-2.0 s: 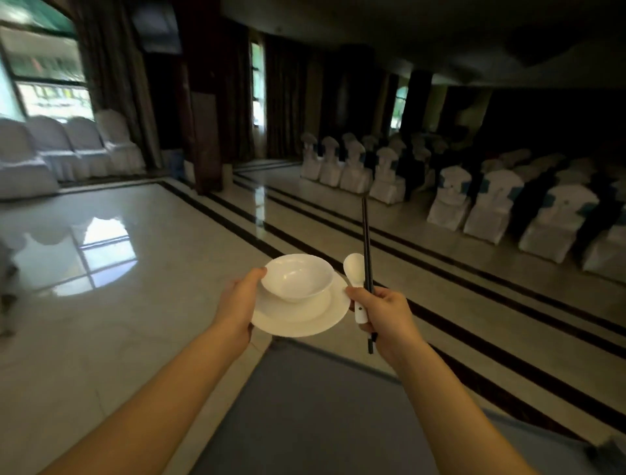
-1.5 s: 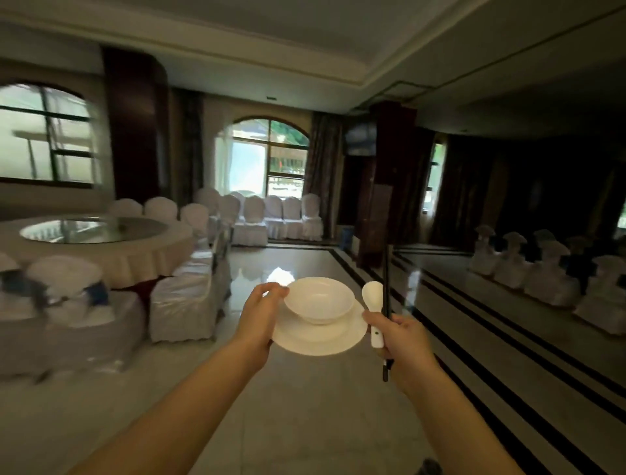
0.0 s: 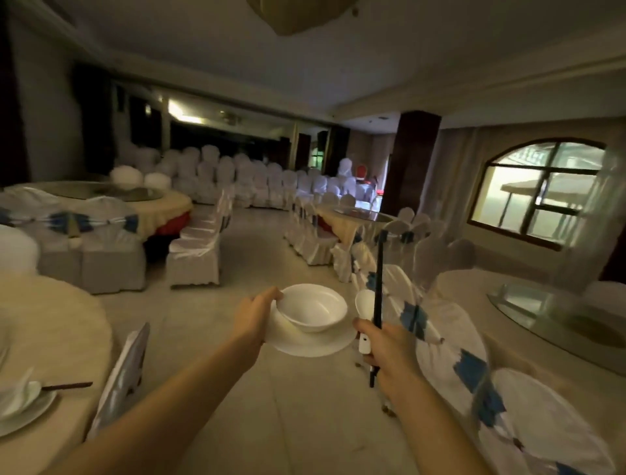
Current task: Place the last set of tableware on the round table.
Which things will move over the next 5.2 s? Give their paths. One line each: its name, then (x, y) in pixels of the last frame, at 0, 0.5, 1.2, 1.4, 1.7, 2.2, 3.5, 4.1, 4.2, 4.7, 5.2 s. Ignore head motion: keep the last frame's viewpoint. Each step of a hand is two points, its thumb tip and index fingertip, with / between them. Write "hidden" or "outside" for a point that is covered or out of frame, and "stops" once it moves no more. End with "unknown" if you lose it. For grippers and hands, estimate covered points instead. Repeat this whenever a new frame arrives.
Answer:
white plate: (310, 330) (267, 248) (190, 214) (166, 202) (128, 194) (63, 180) outside outside outside outside outside
small white bowl: (311, 308) (266, 236) (188, 205) (164, 194) (126, 186) (59, 172) outside outside outside outside outside
white soup spoon: (365, 315) (295, 237) (209, 201) (184, 189) (147, 181) (84, 164) outside outside outside outside outside
pair of black chopsticks: (378, 309) (301, 232) (212, 199) (186, 188) (148, 181) (81, 165) outside outside outside outside outside
left hand: (281, 296)/(275, 300) (248, 230)/(242, 236) (178, 201)/(176, 203) (156, 188)/(156, 190) (119, 181)/(121, 183) (54, 167)/(56, 169) outside outside outside outside outside
right hand: (355, 321)/(357, 328) (289, 240)/(290, 244) (206, 205)/(207, 207) (181, 193)/(182, 195) (143, 185)/(143, 188) (77, 170)/(80, 173) outside outside outside outside outside

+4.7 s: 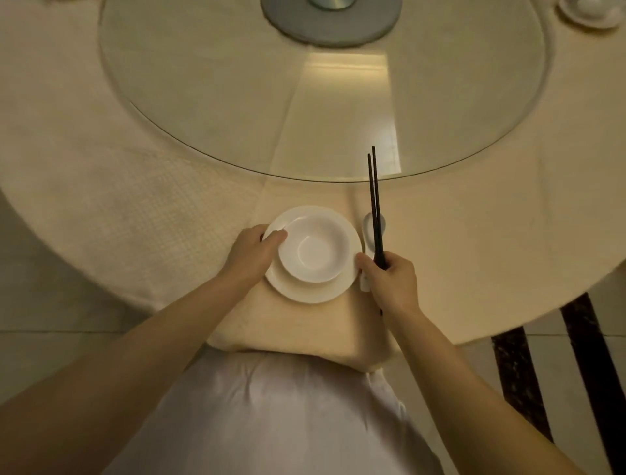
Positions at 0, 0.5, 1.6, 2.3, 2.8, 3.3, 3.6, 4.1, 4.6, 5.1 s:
white soup spoon: (370, 242) (391, 213) (320, 247) (326, 248) stops
pair of black chopsticks: (378, 230) (392, 189) (356, 202) (417, 227) (451, 295) (400, 298) (363, 293) (339, 288) (340, 291) (337, 275)
left hand: (283, 231)/(286, 234) (275, 225)/(266, 218) (274, 235)/(278, 238) (294, 240)/(296, 243) (383, 329)/(382, 339) (369, 329)/(372, 337) (349, 324)/(352, 333) (333, 317)/(331, 329) (336, 316)/(333, 319) (305, 311)/(296, 318)
right hand: (361, 257)/(367, 273) (390, 237)/(379, 253) (349, 241)/(360, 258) (408, 239)/(388, 256) (395, 274)/(377, 287) (368, 290)/(364, 301) (341, 293)/(343, 298) (335, 296)/(340, 298) (339, 295)/(341, 298) (360, 296)/(368, 301)

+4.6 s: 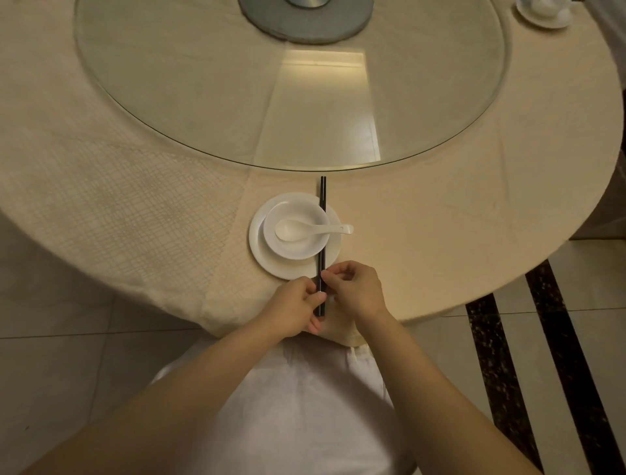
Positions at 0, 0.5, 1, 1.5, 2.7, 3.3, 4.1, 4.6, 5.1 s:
pair of black chopsticks: (322, 247) (318, 229) (318, 229) (318, 229) (318, 229) (308, 238) (316, 252) (321, 257) (321, 257)
left hand: (322, 293)/(320, 296) (294, 288)/(285, 295) (260, 149)/(248, 133) outside (240, 228)/(233, 210) (243, 233)/(253, 230) (246, 238)/(250, 231) (244, 237)/(239, 220) (134, 156)/(122, 129)
right hand: (324, 274)/(326, 277) (343, 273)/(351, 278) (349, 156)/(368, 133) outside (377, 241)/(369, 227) (342, 251)/(337, 248) (341, 258)/(337, 255) (354, 256)/(353, 258) (268, 144)/(294, 98)

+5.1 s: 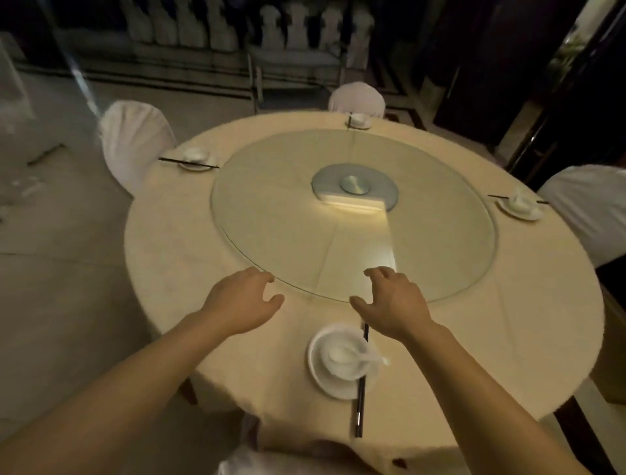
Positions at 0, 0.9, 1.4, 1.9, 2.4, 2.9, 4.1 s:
left hand: (285, 293)/(273, 276) outside outside (54, 49)/(64, 41) (125, 67)/(141, 65) (163, 86)/(181, 88) (197, 125)/(210, 129)
right hand: (354, 295)/(366, 270) outside outside/(10, 52) (90, 64)/(119, 57) (139, 83)/(162, 85) (159, 98)/(175, 105) (179, 139)/(188, 150)

